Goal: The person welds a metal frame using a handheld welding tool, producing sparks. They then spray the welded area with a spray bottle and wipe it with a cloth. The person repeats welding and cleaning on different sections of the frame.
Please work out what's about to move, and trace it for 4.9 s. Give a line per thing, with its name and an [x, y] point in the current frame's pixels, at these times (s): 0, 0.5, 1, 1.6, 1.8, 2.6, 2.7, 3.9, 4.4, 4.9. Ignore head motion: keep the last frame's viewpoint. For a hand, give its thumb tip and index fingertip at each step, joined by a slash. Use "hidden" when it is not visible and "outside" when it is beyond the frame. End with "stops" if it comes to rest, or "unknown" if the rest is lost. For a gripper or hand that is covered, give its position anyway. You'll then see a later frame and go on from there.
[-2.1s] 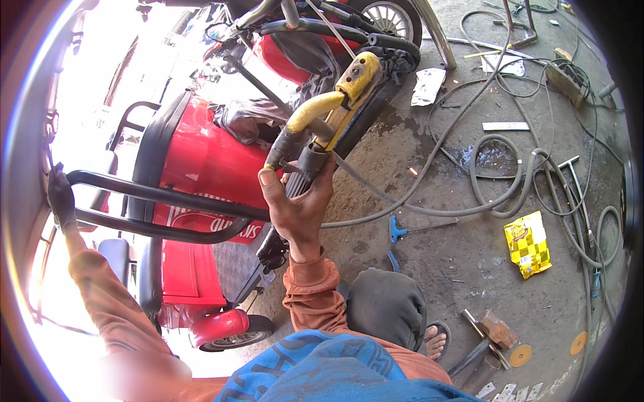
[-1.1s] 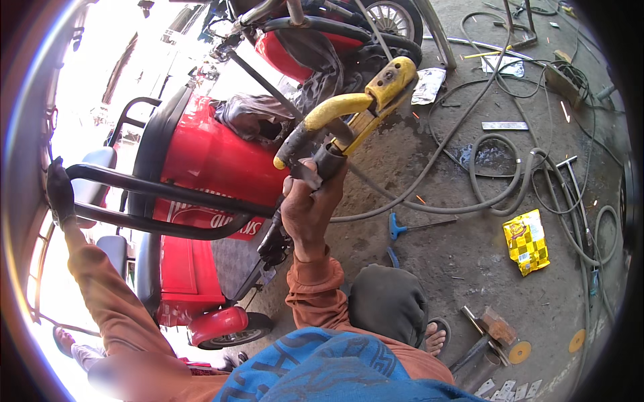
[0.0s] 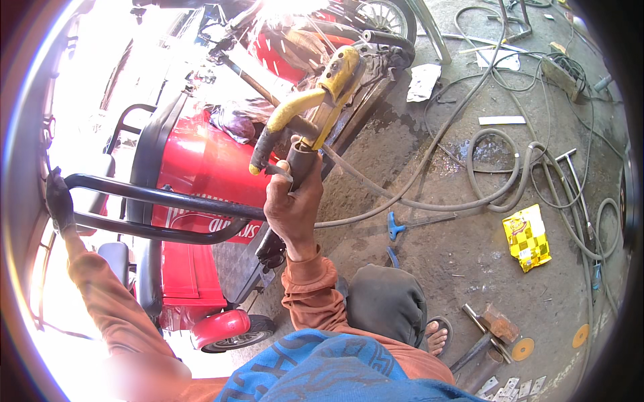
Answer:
yellow and black welding electrode holder: [314, 123] [315, 126] [324, 127] [313, 124] [312, 123] [323, 123] [320, 120] [328, 117] [338, 121] [323, 119]
right hand: [277, 164]/[291, 149] [277, 165]/[293, 149] [280, 166]/[294, 151] [277, 164]/[294, 147] [274, 164]/[291, 147] [284, 160]/[302, 143] [283, 161]/[300, 141] [284, 156]/[299, 139] [292, 161]/[321, 143] [256, 159]/[317, 127]

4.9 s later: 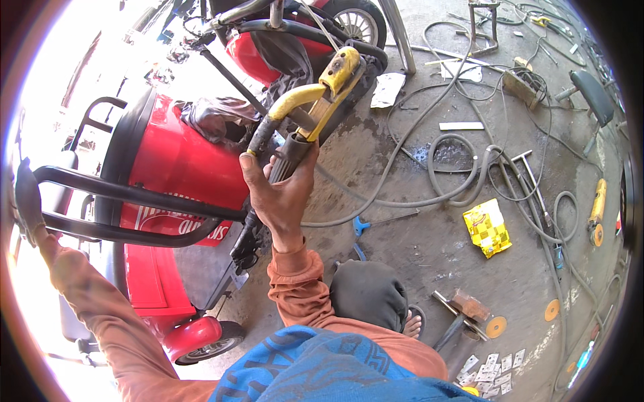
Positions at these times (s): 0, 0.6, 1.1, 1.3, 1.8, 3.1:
right hand: [244, 154]/[301, 126] [241, 155]/[291, 122] [244, 158]/[296, 129] [243, 160]/[295, 128] [239, 158]/[285, 128] [250, 158]/[295, 129]

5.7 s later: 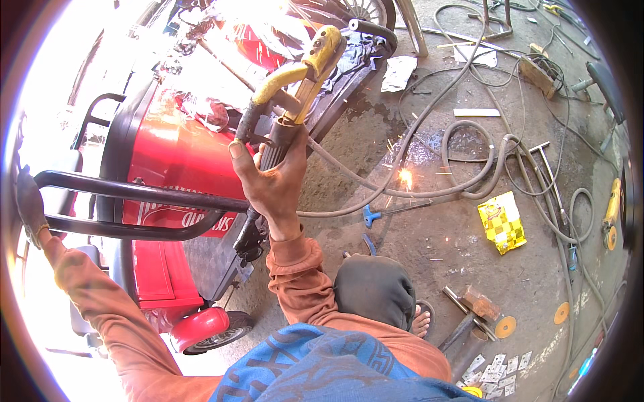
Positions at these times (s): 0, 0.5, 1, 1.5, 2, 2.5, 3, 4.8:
yellow and black welding electrode holder: [296, 98] [300, 102] [294, 101] [297, 100] [293, 98] [294, 98] [303, 104] [309, 93]
right hand: [235, 144]/[279, 112] [235, 148]/[279, 119] [232, 149]/[278, 119] [233, 146]/[277, 116] [231, 146]/[273, 114] [230, 146]/[275, 115] [232, 145]/[281, 114] [258, 121]/[322, 99]

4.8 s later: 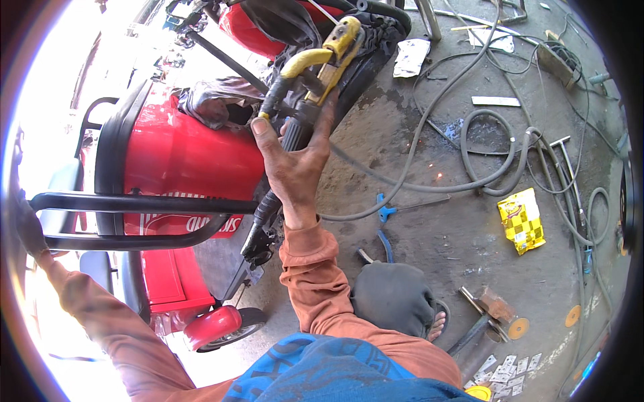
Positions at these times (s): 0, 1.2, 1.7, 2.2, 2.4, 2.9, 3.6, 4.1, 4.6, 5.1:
yellow and black welding electrode holder: [314, 84] [306, 81] [300, 81] [410, 146] [536, 273] [570, 375] hidden outside hidden hidden
bundle of welding rods: hidden hidden hidden [38, 172] [53, 153] [74, 175] hidden outside hidden hidden
right hand: [256, 121]/[330, 90] [249, 122]/[327, 88] [242, 124]/[324, 88] [287, 179]/[451, 170] [386, 293]/[520, 277] [562, 365]/[556, 350] unknown

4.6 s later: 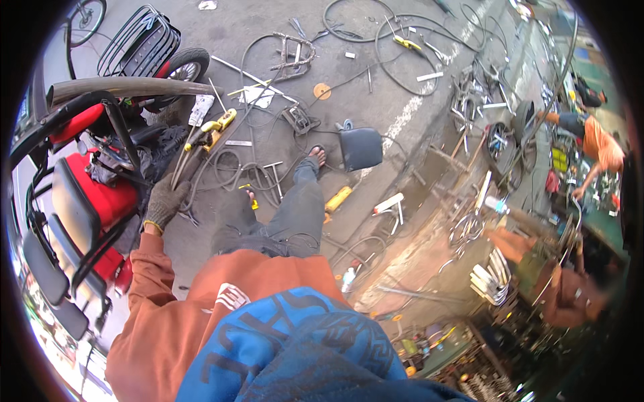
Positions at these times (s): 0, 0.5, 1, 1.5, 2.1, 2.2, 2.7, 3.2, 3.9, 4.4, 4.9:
yellow and black welding electrode holder: [205, 141] [203, 75] [231, 45] [257, 13] [272, 18] [274, 17] [310, 71] [325, 91] [340, 70] [355, 62] [336, 74]
orange pump spray bottle: hidden outside outside outside outside outside outside [217, 9] [205, 2] outside outside
bundle of welding rods: [182, 164] [184, 109] [221, 73] [249, 39] [298, 33] [307, 38] [359, 75] [372, 85] [390, 66] [401, 62] [392, 77]
left hand: [187, 183]/[181, 181] [197, 126]/[192, 127] [235, 78]/[225, 88] [266, 38]/[254, 51] [322, 23]/[305, 42] [331, 24]/[318, 44] [372, 54]/[371, 67] [378, 67]/[380, 76] [396, 42]/[395, 50] [409, 40]/[409, 48] [398, 52]/[399, 62]
right hand: [324, 286]/[324, 281] [404, 213]/[402, 212] [471, 3]/[468, 0] outside outside outside outside outside outside/[180, 5] outside outside

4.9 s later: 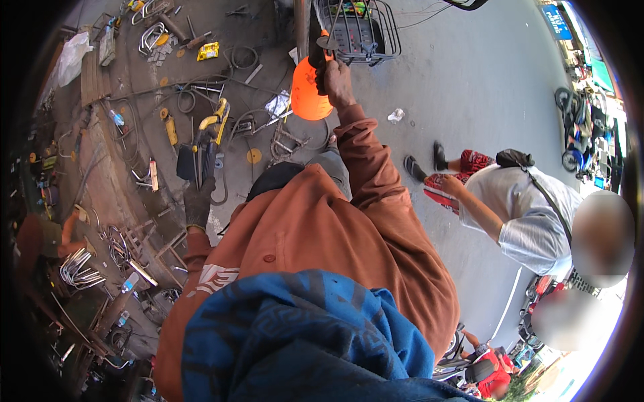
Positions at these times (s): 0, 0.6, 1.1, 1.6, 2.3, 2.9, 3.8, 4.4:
yellow and black welding electrode holder: [212, 131] [138, 147] hidden hidden [125, 7] outside outside outside
orange pump spray bottle: [312, 86] [333, 164] [327, 158] [298, 121] [249, 68] [234, 25] stops
crumpled white cloth: [294, 55] [294, 55] [294, 55] [294, 55] [294, 55] [294, 55] [294, 55] [309, 63]
bundle of welding rods: [197, 166] [152, 170] [105, 176] [116, 58] [153, 58] [167, 24] [190, 19] [184, 27]
left hand: [211, 179]/[210, 182] [136, 202]/[132, 192] [69, 126]/[76, 109] unknown
right hand: [329, 63]/[319, 66] [368, 143]/[358, 148] [363, 152]/[363, 155] [334, 128]/[332, 133] [262, 79]/[268, 85] [231, 33]/[239, 36] [226, 26]/[236, 25] [312, 69]/[322, 70]

